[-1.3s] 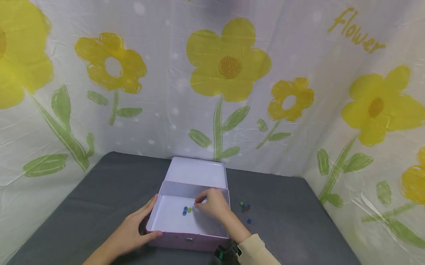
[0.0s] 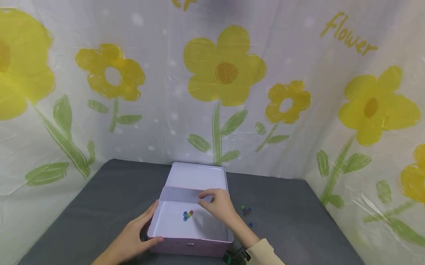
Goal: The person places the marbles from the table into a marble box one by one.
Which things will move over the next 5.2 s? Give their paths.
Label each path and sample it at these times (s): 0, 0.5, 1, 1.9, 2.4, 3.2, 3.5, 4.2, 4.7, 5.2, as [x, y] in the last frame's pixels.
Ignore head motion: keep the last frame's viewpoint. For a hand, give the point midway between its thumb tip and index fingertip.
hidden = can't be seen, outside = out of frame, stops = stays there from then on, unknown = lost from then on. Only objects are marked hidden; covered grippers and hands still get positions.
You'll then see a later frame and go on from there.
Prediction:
light blue glass marble: [250, 210] [250, 210] [250, 210] [250, 210] [250, 210] [249, 207] [249, 207] [256, 198] [242, 193] [220, 187]
right hand: [196, 199] [230, 193] [247, 202] [248, 213] [247, 211] [246, 207] [246, 207] [252, 198] [238, 194] [217, 187]

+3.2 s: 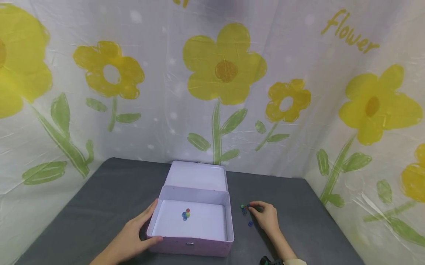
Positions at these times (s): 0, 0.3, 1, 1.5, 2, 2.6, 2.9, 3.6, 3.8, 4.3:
light blue glass marble: [248, 206] [249, 206] [256, 197] [242, 192] [219, 186] [201, 181] [197, 182] [196, 195] [196, 198] hidden
right hand: [246, 206] [246, 206] [252, 198] [238, 193] [216, 186] [198, 182] [194, 183] [194, 195] [194, 198] unknown

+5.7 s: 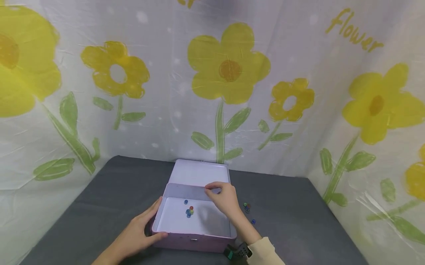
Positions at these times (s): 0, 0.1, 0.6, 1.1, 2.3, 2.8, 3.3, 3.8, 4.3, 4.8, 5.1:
dark blue glass marble: [253, 222] [253, 222] [253, 222] [253, 222] [253, 220] [253, 219] [254, 212] [249, 204] [241, 192] [224, 187] [215, 186]
right hand: [202, 188] [206, 188] [239, 191] [250, 205] [249, 219] [249, 219] [250, 212] [246, 203] [237, 192] [221, 187] [212, 186]

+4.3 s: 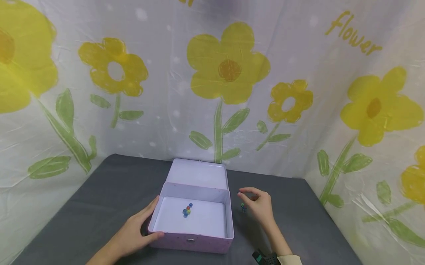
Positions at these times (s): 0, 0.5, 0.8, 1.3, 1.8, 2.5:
dark blue glass marble: [238, 192] [222, 187] [213, 186] [199, 188] [197, 193] [198, 206]
right hand: [235, 192] [218, 187] [209, 186] [195, 188] [193, 192] [195, 206]

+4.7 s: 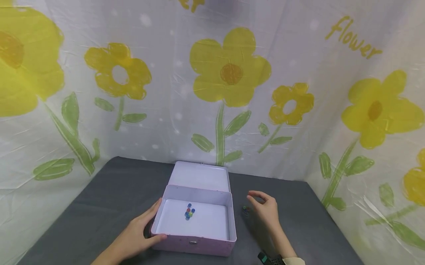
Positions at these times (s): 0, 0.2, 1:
right hand: [244, 195] [246, 199] [248, 210]

